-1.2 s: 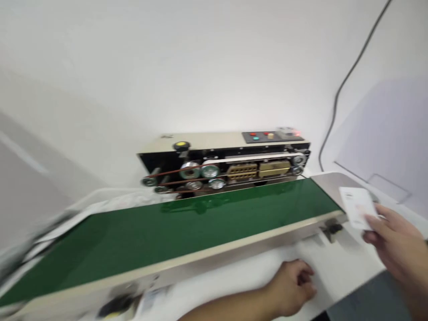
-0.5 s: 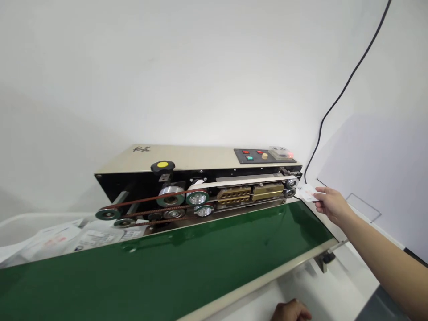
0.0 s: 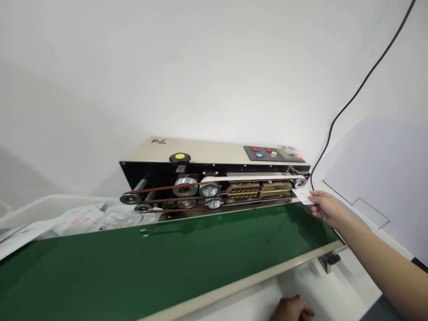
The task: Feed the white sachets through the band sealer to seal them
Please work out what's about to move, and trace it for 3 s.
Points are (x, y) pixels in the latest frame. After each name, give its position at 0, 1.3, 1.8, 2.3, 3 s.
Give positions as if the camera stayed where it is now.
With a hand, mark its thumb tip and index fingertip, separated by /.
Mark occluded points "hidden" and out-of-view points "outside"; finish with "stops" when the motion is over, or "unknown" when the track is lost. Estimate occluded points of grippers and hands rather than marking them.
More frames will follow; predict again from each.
white sachet: (303, 195) (270, 209) stops
right hand: (308, 198)/(308, 194) (382, 274)/(374, 253) unknown

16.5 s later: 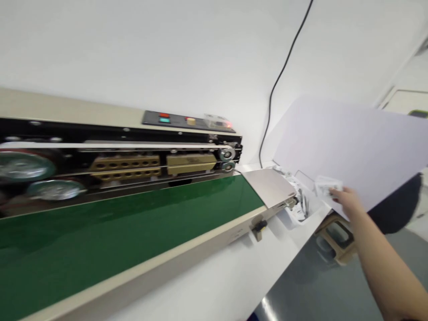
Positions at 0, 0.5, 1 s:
stack of white sachets: (328, 188) (243, 294) (220, 298)
right hand: (333, 186)/(330, 190) (250, 314)/(244, 291) (228, 309)/(219, 290)

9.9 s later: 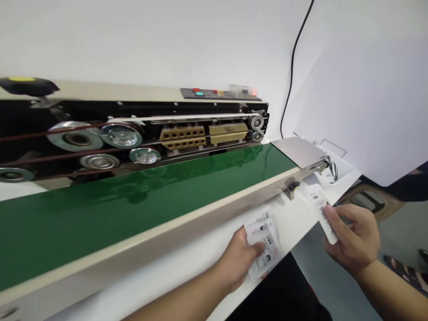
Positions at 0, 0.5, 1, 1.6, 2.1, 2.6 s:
stack of white sachets: (263, 243) (266, 234) (266, 227) (264, 229) (265, 246) (266, 249)
white sachet: (322, 214) (283, 135) (265, 133) (251, 135) (236, 139) (236, 139)
left hand: (269, 244)/(262, 229) (264, 252)/(261, 225) (263, 230)/(264, 231) (268, 245)/(268, 223) (270, 253)/(269, 232) (270, 259)/(269, 234)
right hand: (325, 219)/(323, 206) (293, 138)/(289, 138) (276, 135)/(274, 135) (263, 139)/(261, 136) (277, 203)/(275, 197) (273, 221)/(280, 226)

